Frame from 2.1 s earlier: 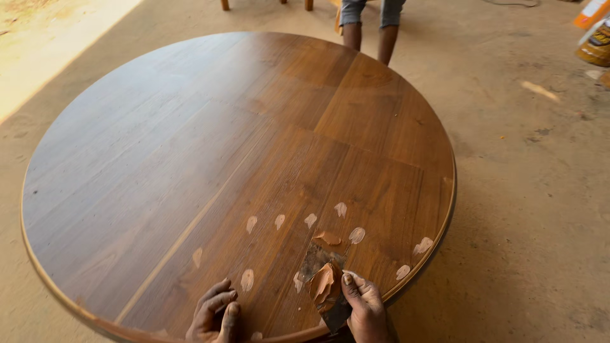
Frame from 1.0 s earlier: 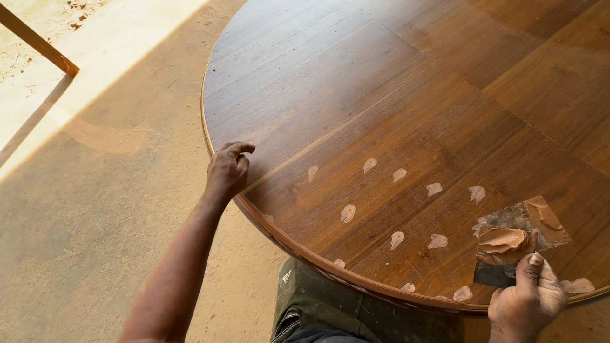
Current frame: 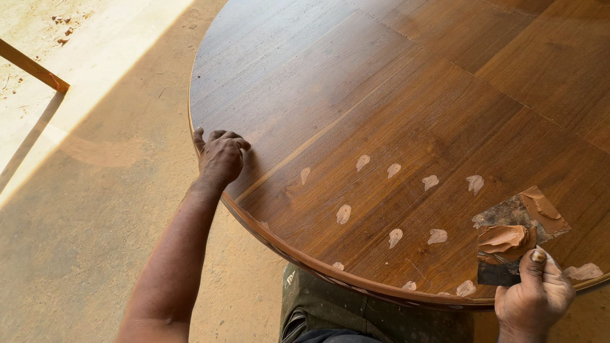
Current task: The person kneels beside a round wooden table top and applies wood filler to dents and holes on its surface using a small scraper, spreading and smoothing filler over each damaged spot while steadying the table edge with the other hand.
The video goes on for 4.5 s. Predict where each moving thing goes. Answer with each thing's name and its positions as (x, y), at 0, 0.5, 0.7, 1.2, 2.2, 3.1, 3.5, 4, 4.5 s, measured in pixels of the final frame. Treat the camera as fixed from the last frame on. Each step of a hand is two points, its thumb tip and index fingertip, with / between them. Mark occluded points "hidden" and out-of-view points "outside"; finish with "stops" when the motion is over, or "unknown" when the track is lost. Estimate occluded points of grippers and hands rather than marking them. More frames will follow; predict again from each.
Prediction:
left hand: (238, 149)/(251, 155) (282, 143)/(298, 143) (298, 142)/(307, 142) (287, 142)/(301, 149) (310, 136)/(329, 139) (190, 143)/(203, 139) (191, 138)/(203, 136) (202, 135)/(220, 135) (234, 121)/(248, 115)
right hand: (535, 254)/(517, 255) (534, 254)/(518, 252) (534, 252)/(518, 249) (529, 256)/(512, 259) (530, 260)/(514, 252) (532, 253)/(514, 253) (536, 250)/(516, 250) (536, 247)/(517, 250) (538, 249)/(524, 244)

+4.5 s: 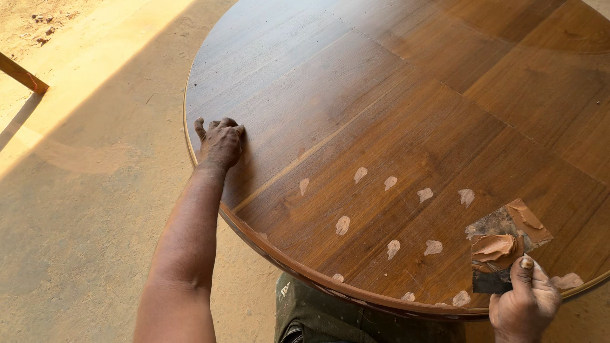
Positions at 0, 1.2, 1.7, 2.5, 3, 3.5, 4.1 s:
metal scraper with brown wood filler: (501, 246) (500, 249) (499, 248) (504, 253) (507, 254) (512, 246) (495, 272)
left hand: (230, 136)/(244, 130) (265, 132)/(277, 129) (264, 131)/(277, 132) (298, 253)/(307, 232) outside/(358, 320) outside/(352, 327) outside/(348, 333)
right hand: (524, 261)/(510, 256) (526, 261)/(506, 265) (523, 260)/(504, 267) (530, 267)/(512, 257) (537, 270)/(518, 261) (537, 262)/(521, 258) (499, 254)/(483, 250)

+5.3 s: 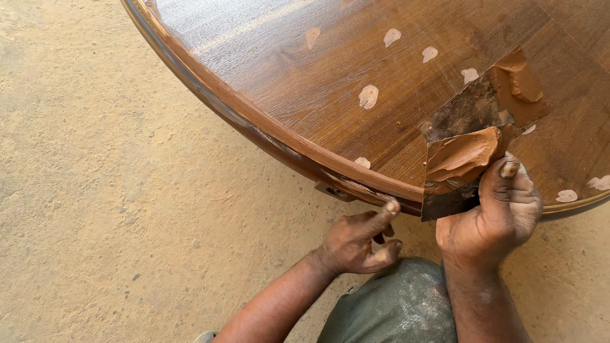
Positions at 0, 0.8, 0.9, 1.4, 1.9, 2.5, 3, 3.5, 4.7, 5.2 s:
metal scraper with brown wood filler: (474, 140) (486, 133) (487, 138) (464, 54) outside outside outside outside stops
left hand: (399, 247)/(396, 207) (268, 152)/(238, 120) (213, 125)/(186, 101) (248, 113)/(234, 87) (253, 117)/(239, 86) (254, 111)/(243, 85) (225, 99)/(207, 59) (217, 82)/(215, 46) (193, 71)/(178, 28) (216, 90)/(215, 63)
right hand: (510, 167)/(475, 174) (523, 144)/(500, 129) (519, 144)/(496, 126) (529, 110)/(509, 91) outside outside outside outside outside outside

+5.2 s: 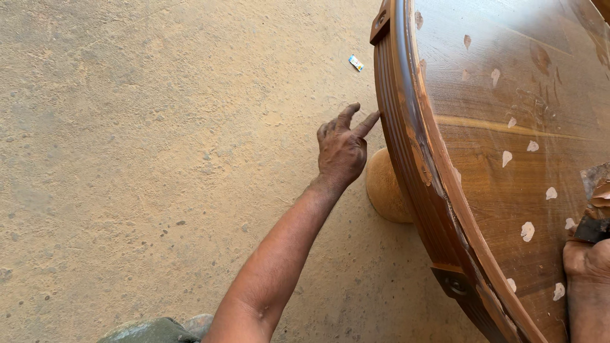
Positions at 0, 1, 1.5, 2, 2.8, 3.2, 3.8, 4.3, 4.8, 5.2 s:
metal scraper with brown wood filler: (598, 200) (601, 206) (592, 206) (588, 206) (584, 206) (585, 205) (586, 207) (585, 208) (586, 216) (569, 220)
left hand: (356, 135)/(375, 118) (430, 327)/(453, 317) (427, 277)/(420, 222) (430, 239)/(429, 187) (428, 237)/(427, 192) (424, 201)/(425, 169) (466, 331)/(469, 267) (443, 233)/(440, 188) (420, 177)/(417, 149) (412, 177)/(404, 147)
right hand: (608, 207)/(590, 196) outside outside/(603, 208) outside/(600, 206) outside/(598, 206) outside/(599, 204) outside/(600, 207) outside/(600, 206) outside/(600, 215) (594, 231)/(583, 222)

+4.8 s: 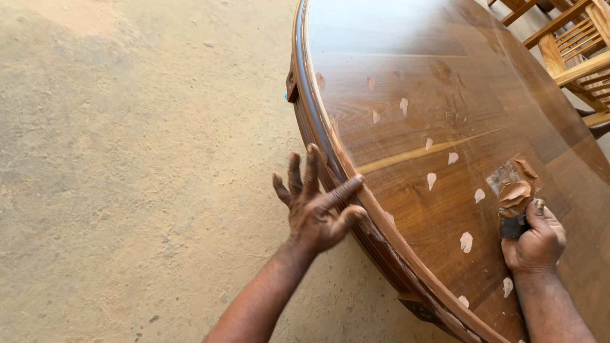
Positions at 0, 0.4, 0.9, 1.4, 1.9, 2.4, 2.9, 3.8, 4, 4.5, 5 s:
metal scraper with brown wood filler: (515, 195) (504, 201) (482, 201) (386, 176) (359, 166) (365, 162) (380, 103) (403, 92) stops
left hand: (363, 211)/(357, 182) (357, 213)/(346, 181) (358, 269)/(343, 235) (372, 217)/(353, 179) (369, 171)/(345, 130) (343, 156)/(329, 152) (265, 163)/(263, 166) (257, 62)/(294, 71) (267, 57)/(299, 65) (295, 113)/(300, 95) (284, 65)/(301, 71)
right hand: (539, 201)/(524, 192) (525, 206)/(516, 199) (502, 205)/(492, 201) (410, 167)/(391, 174) (374, 150)/(355, 164) (380, 143)/(366, 159) (397, 97)/(382, 102) (422, 89)/(410, 92) stops

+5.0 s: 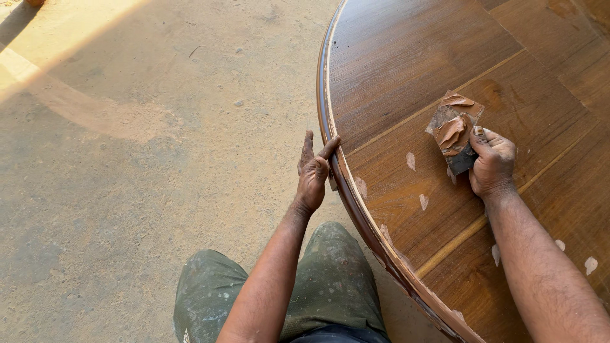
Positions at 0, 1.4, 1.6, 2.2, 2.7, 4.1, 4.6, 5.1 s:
left hand: (323, 159)/(337, 140) (361, 271)/(363, 224) (345, 226)/(350, 191) (380, 300)/(384, 257) (396, 334)/(402, 283) (346, 223)/(347, 196) (373, 276)/(380, 244) (340, 185)/(341, 160)

